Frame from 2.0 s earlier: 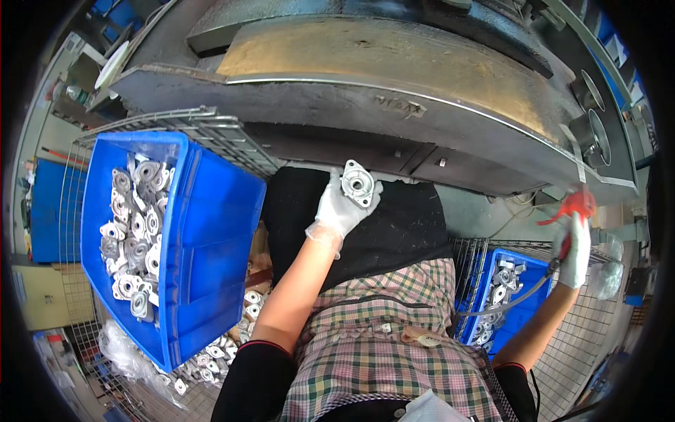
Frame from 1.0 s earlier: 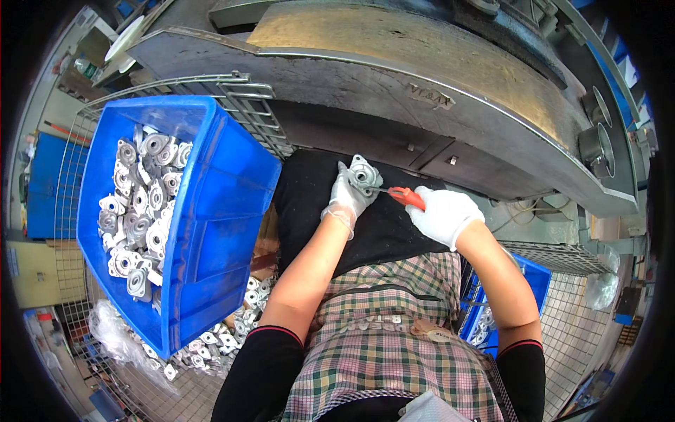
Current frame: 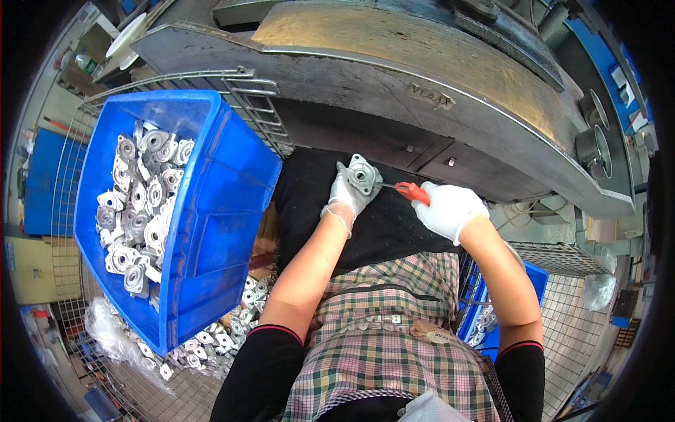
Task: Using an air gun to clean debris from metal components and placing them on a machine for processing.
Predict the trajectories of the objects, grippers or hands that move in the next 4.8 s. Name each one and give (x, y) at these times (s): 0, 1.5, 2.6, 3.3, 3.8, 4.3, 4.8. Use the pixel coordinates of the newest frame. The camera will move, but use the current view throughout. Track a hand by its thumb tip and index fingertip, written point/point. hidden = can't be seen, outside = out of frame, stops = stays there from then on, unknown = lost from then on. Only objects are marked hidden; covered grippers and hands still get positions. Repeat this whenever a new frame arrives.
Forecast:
red air gun: (412, 192) (402, 170) (409, 168) (597, 223) (593, 263) (597, 257) (597, 257)
silver metal flange casting: (362, 174) (369, 177) (369, 177) (390, 184) (429, 200) (451, 228) hidden
left hand: (338, 171)/(357, 161) (359, 175)/(375, 163) (349, 162)/(375, 161) (361, 161)/(401, 168) (412, 171)/(441, 190) (447, 204)/(459, 215) (365, 149)/(357, 144)
right hand: (419, 203)/(430, 199) (409, 182)/(419, 180) (413, 180)/(423, 179) (585, 226)/(588, 219) (596, 269)/(602, 274) (463, 233)/(460, 211) (530, 253)/(529, 251)

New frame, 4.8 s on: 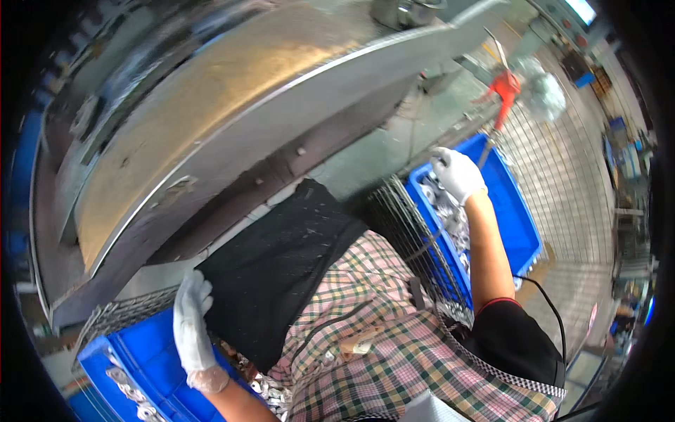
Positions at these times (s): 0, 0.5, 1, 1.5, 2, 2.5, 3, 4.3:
silver metal flange casting: (411, 6) (411, 6) (142, 56) (182, 47) (280, 72) (251, 115) (247, 136) (241, 126)
silver metal flange casting: hidden hidden hidden (179, 387) (114, 376) (70, 138) (98, 104) (93, 109)
left hand: (184, 292)/(190, 274) (166, 417)/(151, 408) (186, 410)/(177, 398) (186, 390)/(176, 378) (123, 379)/(114, 380) (72, 157)/(59, 153) (89, 118)/(89, 114) (86, 125)/(83, 113)
right hand: (435, 160)/(434, 156) (145, 137)/(140, 129) (126, 68)/(125, 64) (149, 71)/(142, 66) (237, 108)/(230, 102) (219, 132)/(216, 124) (216, 133)/(214, 127) (212, 134)/(210, 127)

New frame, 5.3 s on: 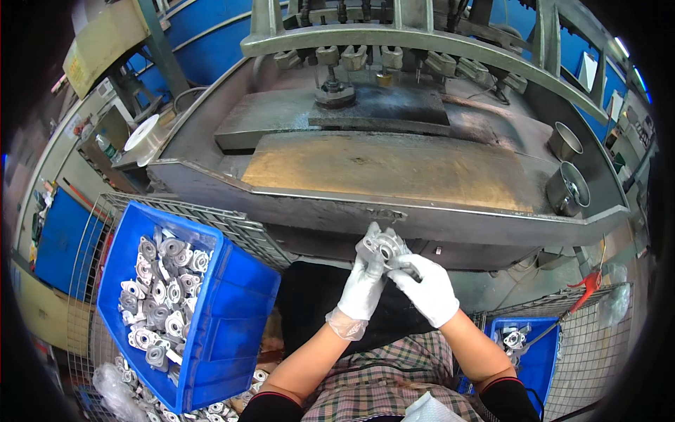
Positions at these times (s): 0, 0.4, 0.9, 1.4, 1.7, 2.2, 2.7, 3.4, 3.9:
red air gun: (591, 283) (591, 281) (600, 270) (410, 289) (390, 281) (386, 279) (385, 280) (366, 263) (370, 259)
silver metal flange casting: (384, 250) (337, 268) (331, 267) (338, 265) stops
left hand: (371, 253)/(376, 226) (319, 253)/(331, 252) (315, 252)/(322, 259) (321, 250)/(332, 253) stops
right hand: (393, 277)/(393, 266) (591, 281)/(603, 278) (593, 285)/(593, 282) (409, 305)/(419, 304) (390, 294)/(401, 294) (387, 293)/(398, 292) (386, 293)/(395, 295) (368, 278)/(379, 279) (371, 274)/(381, 276)

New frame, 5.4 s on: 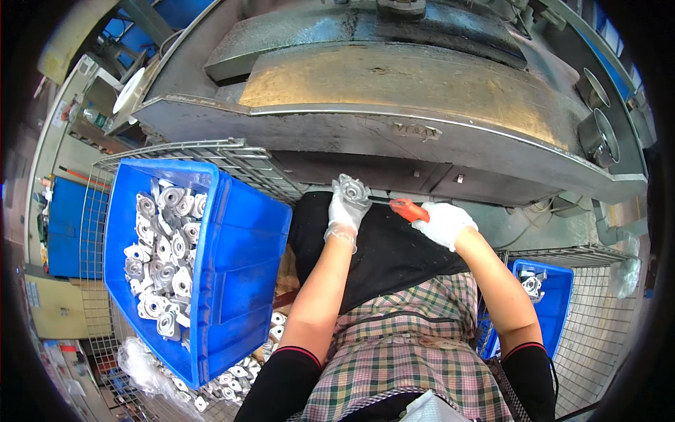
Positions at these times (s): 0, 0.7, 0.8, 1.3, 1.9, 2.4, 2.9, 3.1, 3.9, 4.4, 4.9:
red air gun: (408, 210) (411, 207) (413, 207) (399, 198) (399, 194) (519, 207) (607, 245) stops
silver metal flange casting: (353, 191) (355, 192) (357, 192) (359, 192) (356, 190) (372, 191) (369, 75) (375, 74) (376, 77) (376, 78) (384, 78)
small black-handled brush: hidden hidden hidden hidden (604, 144) (604, 144) (604, 144) (604, 144) (621, 151) (618, 165) (520, 9)
left hand: (332, 182)/(349, 174) (332, 181)/(352, 175) (334, 181)/(354, 175) (373, 204)/(365, 185) (332, 189)/(344, 174) (367, 176)/(380, 166) (375, 89)/(372, 58) (380, 89)/(375, 59) (383, 94)/(375, 63) (387, 93)/(376, 63) (394, 92)/(382, 65)
right hand: (414, 226)/(425, 219) (416, 224)/(427, 216) (417, 223)/(427, 215) (404, 216)/(415, 209) (401, 210)/(411, 204) (511, 226)/(510, 212) (605, 242)/(610, 248) (614, 234)/(623, 237) (628, 152)/(628, 153) (625, 185)/(626, 178) (552, 25)/(546, 22)

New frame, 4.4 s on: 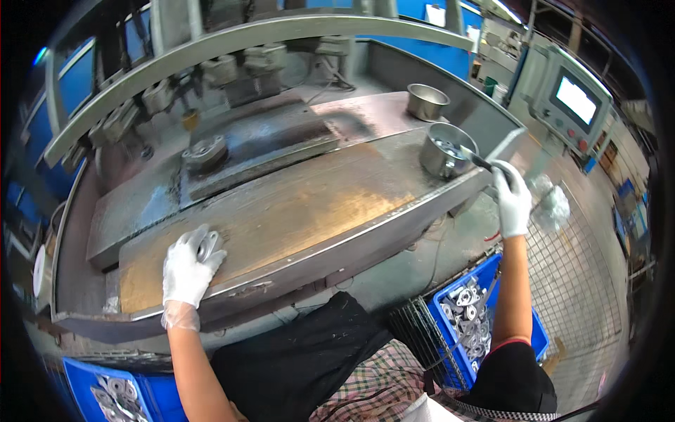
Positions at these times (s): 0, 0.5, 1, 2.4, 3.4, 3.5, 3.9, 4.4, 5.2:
silver metal flange casting: (207, 246) (212, 244) (212, 244) (216, 240) (212, 241) (209, 242) (176, 225) (204, 210) (220, 229)
small black-handled brush: (478, 160) (314, 85) (280, 96) (225, 138) (247, 156) (315, 147) (454, 153) stops
left hand: (220, 256)/(202, 230) (224, 254)/(206, 230) (224, 252)/(206, 229) (227, 251)/(210, 230) (228, 247)/(207, 224) (226, 249)/(204, 228) (195, 232)/(173, 199) (216, 227)/(198, 185) (231, 243)/(214, 213)
right hand: (495, 171)/(493, 163) (347, 83)/(342, 81) (311, 92)/(312, 88) (228, 140)/(232, 137) (270, 154)/(269, 146) (344, 151)/(342, 140) (473, 162)/(473, 151) (513, 173)/(510, 163) (516, 220)/(512, 216)

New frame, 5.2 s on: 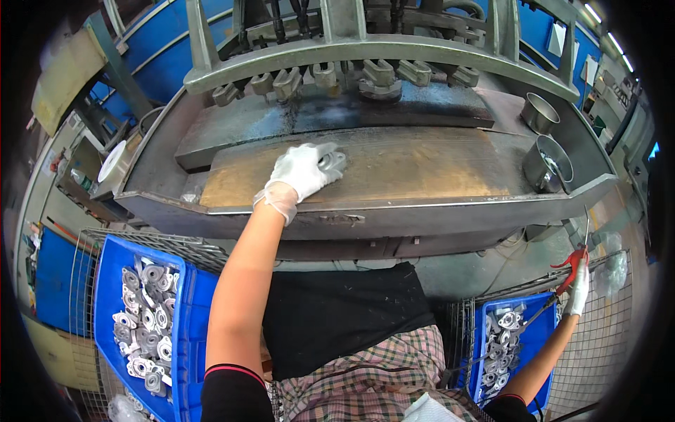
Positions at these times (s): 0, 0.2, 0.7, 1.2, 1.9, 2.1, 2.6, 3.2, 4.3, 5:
red air gun: (576, 261) (575, 263) (487, 237) (363, 288) (359, 284) (355, 284) (360, 283) (355, 285) (342, 266) (349, 264)
silver metal flange casting: (330, 161) (321, 172) (326, 273) (321, 275) (333, 269) (326, 272) stops
left hand: (337, 176)/(328, 146) (327, 175)/(326, 151) (306, 262)/(329, 261) (317, 271)/(331, 262) (314, 269)/(326, 260) (316, 272)/(321, 260) (309, 267)/(326, 256) (305, 267)/(323, 258) (308, 268)/(325, 261) (308, 269)/(325, 263)
right hand: (579, 265)/(578, 259) (572, 271)/(572, 266) (493, 256)/(486, 251) (364, 300)/(374, 288) (356, 297)/(369, 286) (358, 295)/(370, 284) (362, 293)/(374, 283) (357, 296)/(369, 286) (343, 275)/(355, 268) (350, 274)/(362, 268)

